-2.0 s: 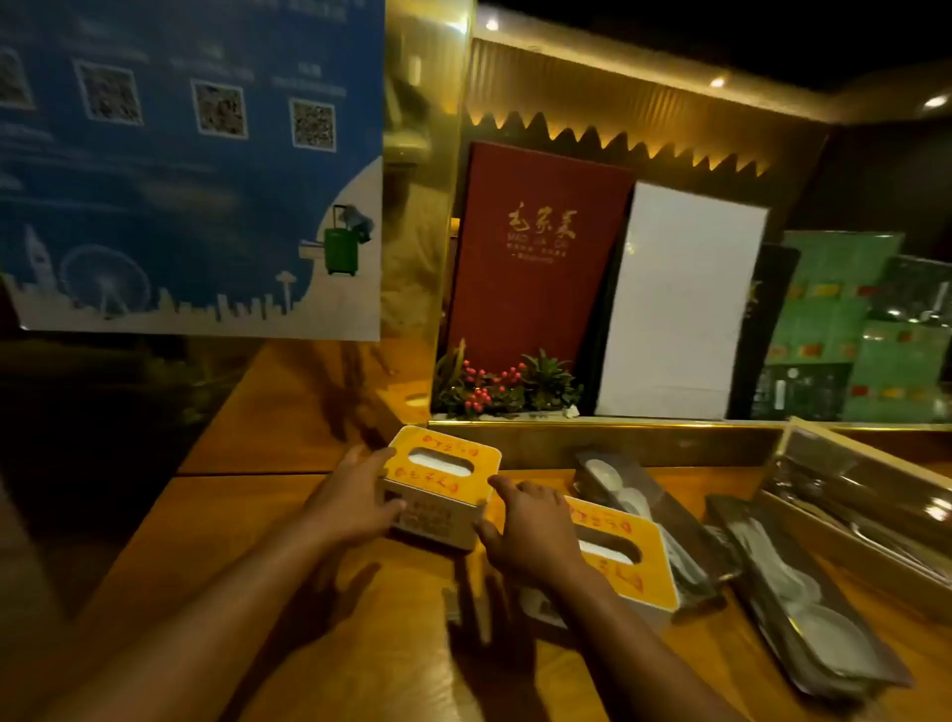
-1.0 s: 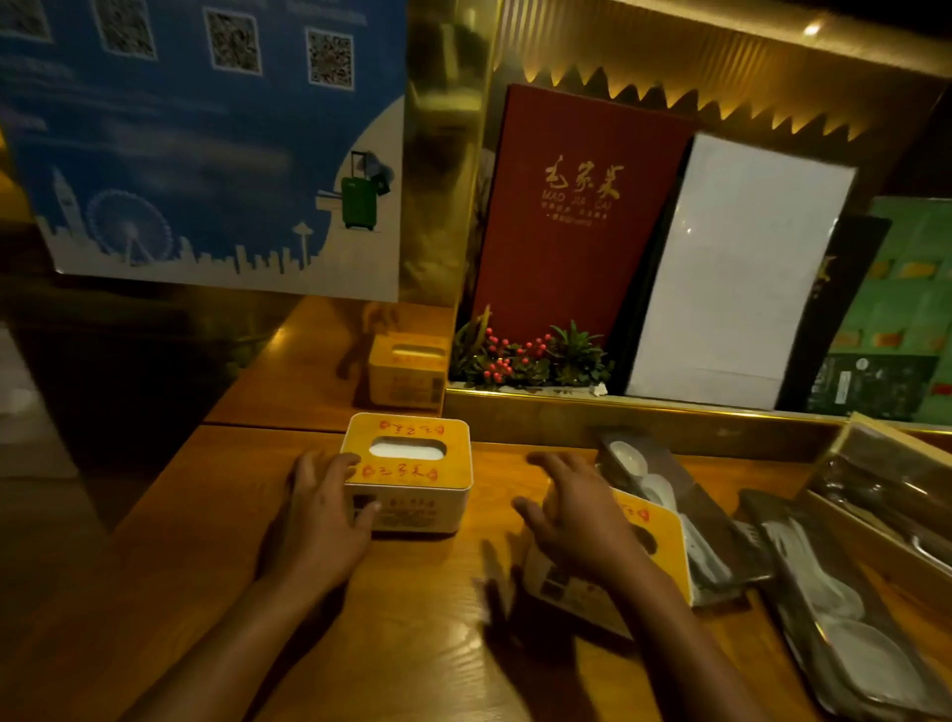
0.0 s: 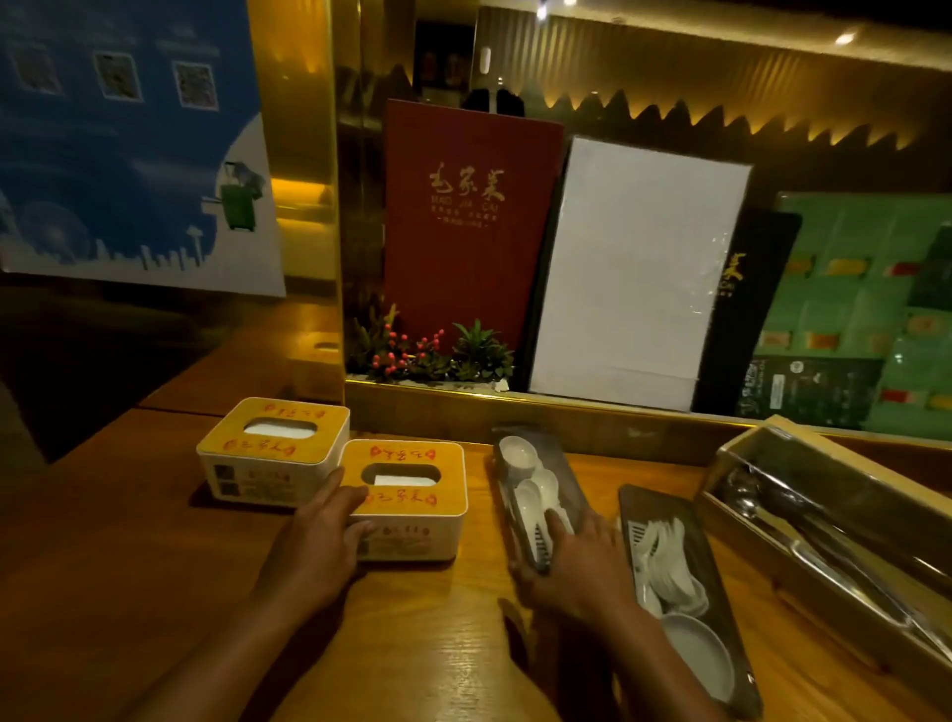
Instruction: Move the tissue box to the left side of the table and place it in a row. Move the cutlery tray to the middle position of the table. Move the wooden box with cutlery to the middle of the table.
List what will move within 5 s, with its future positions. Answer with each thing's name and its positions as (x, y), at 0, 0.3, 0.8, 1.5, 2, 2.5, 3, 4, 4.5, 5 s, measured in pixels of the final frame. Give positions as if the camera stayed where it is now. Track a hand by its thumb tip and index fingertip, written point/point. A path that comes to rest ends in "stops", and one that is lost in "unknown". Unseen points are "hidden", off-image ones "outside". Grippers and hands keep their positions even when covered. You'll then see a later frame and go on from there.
white tissue box with yellow lid: (402, 496) (404, 490) (406, 489) (405, 470) (405, 470) (405, 470) (405, 470) (405, 470) (405, 470) hidden
gray cutlery tray with spoons and small cup: (537, 499) (528, 514) stops
gray cutlery tray with spoons and saucer: (684, 595) (684, 595) (686, 595) (653, 551) (654, 560) (637, 551) stops
wooden cutlery box with clear lid: (837, 536) (837, 536) (837, 536) (837, 536) (837, 536) (846, 558) (857, 546) (842, 534) stops
left hand: (367, 523)/(368, 486) (365, 510)/(372, 475) (377, 520)/(378, 466) (677, 619)/(648, 567) (706, 569)/(671, 534) (774, 467)/(732, 437) (816, 540)/(779, 489) outside outside outside
right hand: (509, 556)/(549, 498) (521, 607)/(526, 527) (556, 603)/(598, 525) (647, 626)/(687, 560) (864, 607)/(878, 551) outside outside outside outside outside

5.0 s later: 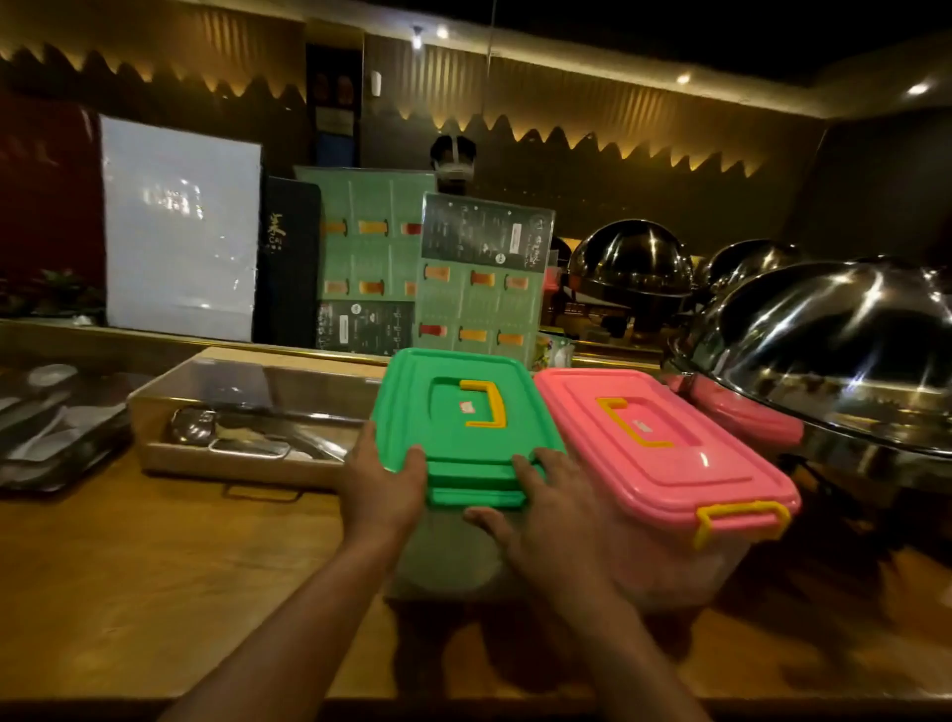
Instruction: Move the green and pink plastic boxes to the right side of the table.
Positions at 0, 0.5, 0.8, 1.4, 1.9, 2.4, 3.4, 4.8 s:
plastic box with green lid: (464, 454) (430, 435) (432, 432) (420, 423) (420, 423) (420, 423) (443, 431) (469, 395)
plastic box with pink lid: (662, 469) (662, 469) (630, 479) (615, 456) (595, 416) (586, 403) (599, 403) (599, 403)
left hand: (417, 447)/(396, 425) (385, 411)/(352, 393) (470, 399)/(444, 371) (621, 499)/(602, 423) (598, 452)/(582, 398) (587, 428)/(576, 372) (393, 480)/(400, 380) (372, 410)/(369, 342)
right hand: (470, 506)/(518, 469) (462, 473)/(483, 416) (685, 508)/(689, 439) (662, 492)/(681, 464) (627, 434)/(647, 422) (617, 417)/(636, 403) (436, 462)/(488, 412) (468, 418)/(485, 396)

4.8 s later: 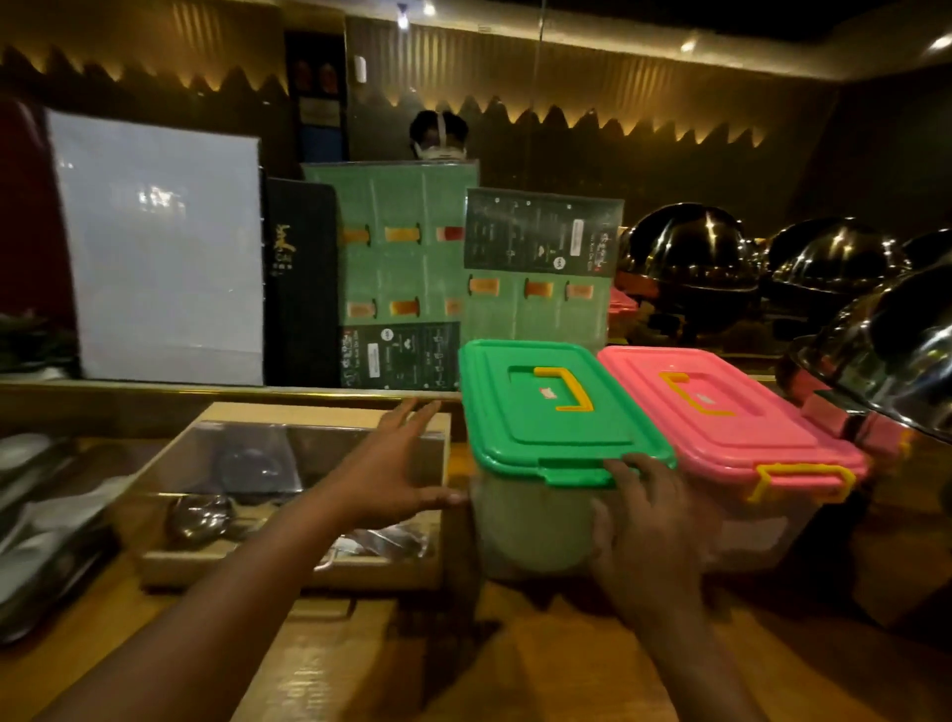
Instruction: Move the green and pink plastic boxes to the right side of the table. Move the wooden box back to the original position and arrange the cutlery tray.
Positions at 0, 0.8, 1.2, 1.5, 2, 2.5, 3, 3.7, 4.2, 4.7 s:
gray cutlery tray with spoons and small cup: (27, 476) (27, 476) (27, 476) (27, 476) (27, 476) (27, 476) (27, 476) (27, 476) (27, 476) (12, 515)
gray cutlery tray with spoons and saucer: (52, 536) (52, 536) (52, 536) (52, 536) (52, 536) (58, 537) (119, 518) (187, 485) stops
wooden cutlery box with clear lid: (283, 499) (328, 498) (349, 482) (354, 471) (359, 461) (376, 460) stops
plastic box with green lid: (558, 444) (582, 443) stops
left hand: (463, 499)/(441, 396) (170, 522)/(157, 447) (210, 502)/(196, 431) (234, 481)/(213, 415) (233, 474)/(215, 408) (24, 520)/(40, 470) (53, 535)/(71, 473) (143, 489)/(161, 443) (68, 462)/(81, 435) outside
right hand: (598, 502)/(612, 465) (426, 534)/(446, 546) (397, 520)/(443, 502) (400, 506)/(458, 476) (390, 519)/(426, 481) outside (37, 586)/(97, 542) (150, 524)/(191, 490) outside/(8, 508) outside

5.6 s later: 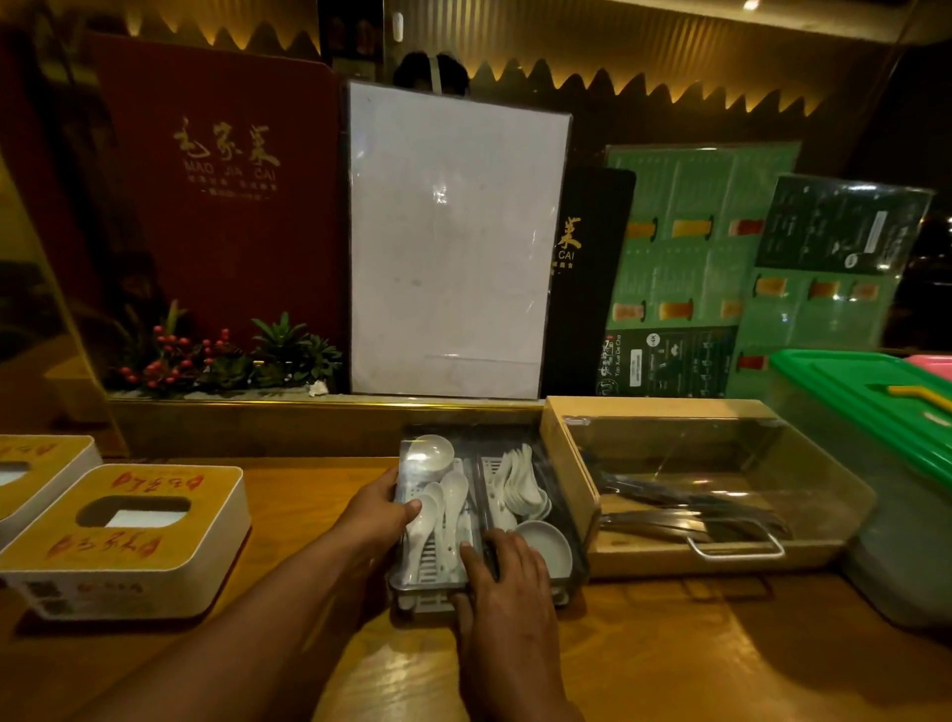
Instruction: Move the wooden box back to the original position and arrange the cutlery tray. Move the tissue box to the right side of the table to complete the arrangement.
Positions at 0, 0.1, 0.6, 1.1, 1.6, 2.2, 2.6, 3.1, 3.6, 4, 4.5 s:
white tissue box with yellow lid: (36, 478) (36, 478) (36, 478) (36, 478) (36, 478) (36, 478) (36, 478) (7, 498) (133, 483) (214, 465) (215, 463)
white tissue box with yellow lid: (131, 539) (131, 539) (131, 539) (139, 539) (299, 482) (347, 464) (342, 461) (351, 461) stops
gray cutlery tray with spoons and small cup: (439, 521) (438, 520) (432, 519) (405, 517) stops
left hand: (419, 501)/(428, 471) (418, 504)/(426, 471) (390, 497)/(374, 448) (65, 538)/(73, 464) (249, 510)/(244, 440) (299, 486)/(301, 418) (266, 490)/(250, 406) outside (31, 481)/(33, 452) (123, 462)/(128, 429) (131, 451)/(139, 424)
right hand: (445, 608)/(459, 544) (443, 620)/(462, 554) (388, 603)/(405, 546) (129, 584)/(189, 511) (312, 498)/(346, 466) (358, 484)/(388, 456) (347, 486)/(381, 455) outside/(14, 482) (122, 499)/(154, 471) (201, 498)/(227, 470) (208, 477)/(237, 447)

